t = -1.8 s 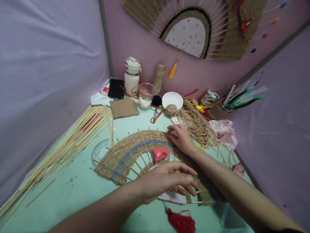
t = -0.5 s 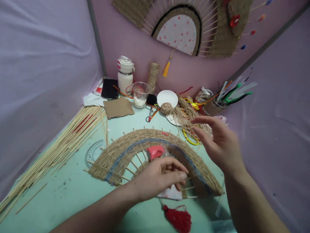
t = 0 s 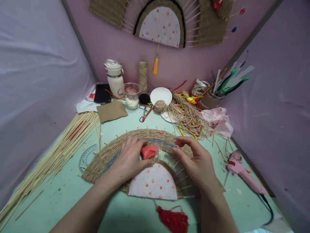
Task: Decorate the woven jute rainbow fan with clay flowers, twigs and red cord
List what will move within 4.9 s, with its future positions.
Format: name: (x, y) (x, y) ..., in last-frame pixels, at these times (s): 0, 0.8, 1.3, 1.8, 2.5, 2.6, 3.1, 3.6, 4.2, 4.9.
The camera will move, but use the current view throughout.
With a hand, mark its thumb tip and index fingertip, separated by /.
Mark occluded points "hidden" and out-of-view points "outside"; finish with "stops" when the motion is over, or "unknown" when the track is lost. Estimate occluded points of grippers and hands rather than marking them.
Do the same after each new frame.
pink clay in clear plastic bag: (150, 151) (158, 148) (159, 150) (160, 152) (158, 151) (158, 151) (158, 152) (154, 147) (152, 153) (148, 153)
left hand: (153, 160)/(149, 145) (152, 151)/(156, 144) (151, 149)/(157, 144) (152, 157)/(158, 149) (153, 154)/(157, 149) (154, 155)/(157, 149) (158, 156)/(158, 149) (148, 149)/(153, 143) (162, 158)/(159, 144) (155, 151)/(159, 151)
right hand: (175, 147)/(176, 142) (173, 151)/(167, 151) (170, 152)/(170, 154) (173, 152)/(174, 157) (166, 155)/(163, 153) (167, 154)/(163, 154) (167, 153)/(166, 155) (173, 149)/(174, 154) (172, 151)/(161, 150) (175, 148)/(170, 148)

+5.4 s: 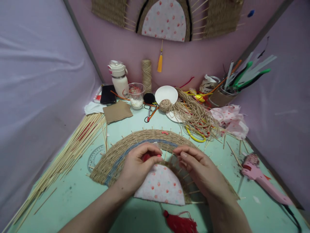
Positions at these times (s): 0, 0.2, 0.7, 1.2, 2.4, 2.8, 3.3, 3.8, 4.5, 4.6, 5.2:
small pink clay petal: (159, 156) hidden hidden hidden hidden (165, 161) (148, 162) (146, 163) (144, 165) (146, 157) (148, 164)
left hand: (160, 157)/(161, 155) (160, 154)/(158, 156) (162, 155)/(161, 147) (161, 153)/(158, 138) (166, 158)/(163, 140) (154, 143)/(163, 138) (129, 133)/(153, 131) (129, 131)/(154, 131) (130, 133)/(155, 131) (128, 132)/(153, 130) (137, 136)/(163, 137)
right hand: (179, 152)/(174, 151) (178, 153)/(173, 152) (176, 154)/(171, 153) (176, 154)/(170, 154) (168, 164)/(162, 156) (166, 162)/(160, 158) (144, 198)/(145, 155) (143, 209)/(141, 160) (143, 208)/(140, 162) (145, 200)/(143, 157) (144, 207)/(140, 161)

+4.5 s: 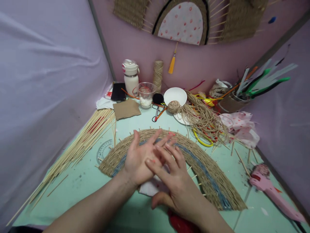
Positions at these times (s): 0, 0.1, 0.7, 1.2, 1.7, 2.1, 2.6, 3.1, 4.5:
small pink clay petal: (153, 161) (156, 154) (157, 160) (159, 166) (163, 167) (177, 136) (172, 134) stops
left hand: (141, 129)/(164, 130) (139, 129)/(163, 129) (147, 134)/(173, 137) (146, 134)/(171, 136) (143, 133)/(166, 134) (135, 130)/(147, 131) (134, 130)/(144, 132) (136, 130)/(145, 133) (140, 131)/(148, 135)
right hand: (151, 202)/(149, 158) (153, 195)/(153, 154) (152, 201)/(150, 157) (163, 165)/(159, 162) (168, 166)/(163, 164) (178, 134)/(178, 136) (172, 136)/(172, 136) stops

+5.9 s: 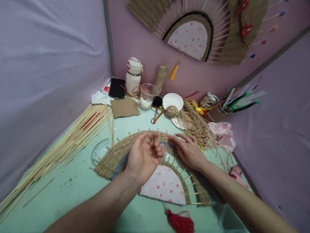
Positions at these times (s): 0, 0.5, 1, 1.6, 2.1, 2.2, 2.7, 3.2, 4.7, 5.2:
left hand: (149, 132)/(156, 136) (149, 132)/(156, 135) (168, 149)/(162, 136) (164, 153)/(170, 147) (163, 151)/(171, 147) (163, 150)/(171, 147) (163, 154)/(170, 150) (164, 153)/(171, 150) (181, 151)/(178, 165) (181, 156)/(177, 156)
right hand: (177, 145)/(170, 138) (177, 145)/(171, 138) (199, 150)/(193, 140) (188, 154)/(184, 149) (180, 158)/(180, 152) (181, 157)/(180, 154) (185, 156)/(179, 152) (179, 157)/(176, 153) (181, 158)/(176, 159) (187, 158)/(183, 152)

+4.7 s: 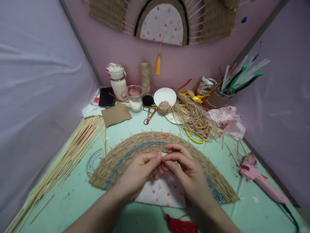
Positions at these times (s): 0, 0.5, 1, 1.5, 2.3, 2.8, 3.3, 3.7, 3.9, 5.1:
small pink clay petal: (163, 159) (162, 156) (160, 158) (157, 158) (160, 160) (160, 156) (153, 159) (148, 162) (147, 162) (144, 162)
left hand: (164, 153)/(166, 168) (165, 159)/(164, 158) (158, 151)/(160, 157) (159, 151)/(155, 159) (165, 160)/(162, 145) (164, 153)/(161, 140) (126, 136)/(148, 131) stops
right hand: (167, 160)/(162, 162) (172, 159)/(167, 154) (176, 155)/(170, 154) (175, 155)/(169, 155) (173, 157)/(168, 156) (163, 163)/(160, 155) (148, 177)/(143, 157) (141, 202)/(143, 155) (141, 210)/(140, 160) (142, 205)/(139, 162)

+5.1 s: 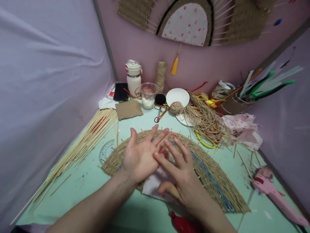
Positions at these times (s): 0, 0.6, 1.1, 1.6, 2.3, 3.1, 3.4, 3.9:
small pink clay petal: (155, 156) (161, 163) (182, 142) (171, 136) stops
left hand: (141, 128)/(163, 128) (144, 131)/(168, 133) (138, 130)/(152, 130) (134, 127)/(145, 128) (135, 128)/(145, 129) stops
right hand: (152, 195)/(151, 155) (166, 163)/(159, 160) (183, 142)/(179, 142) (172, 135)/(170, 135) (171, 135)/(171, 136) (174, 139)/(169, 137) (173, 139)/(169, 137) (171, 135)/(171, 136)

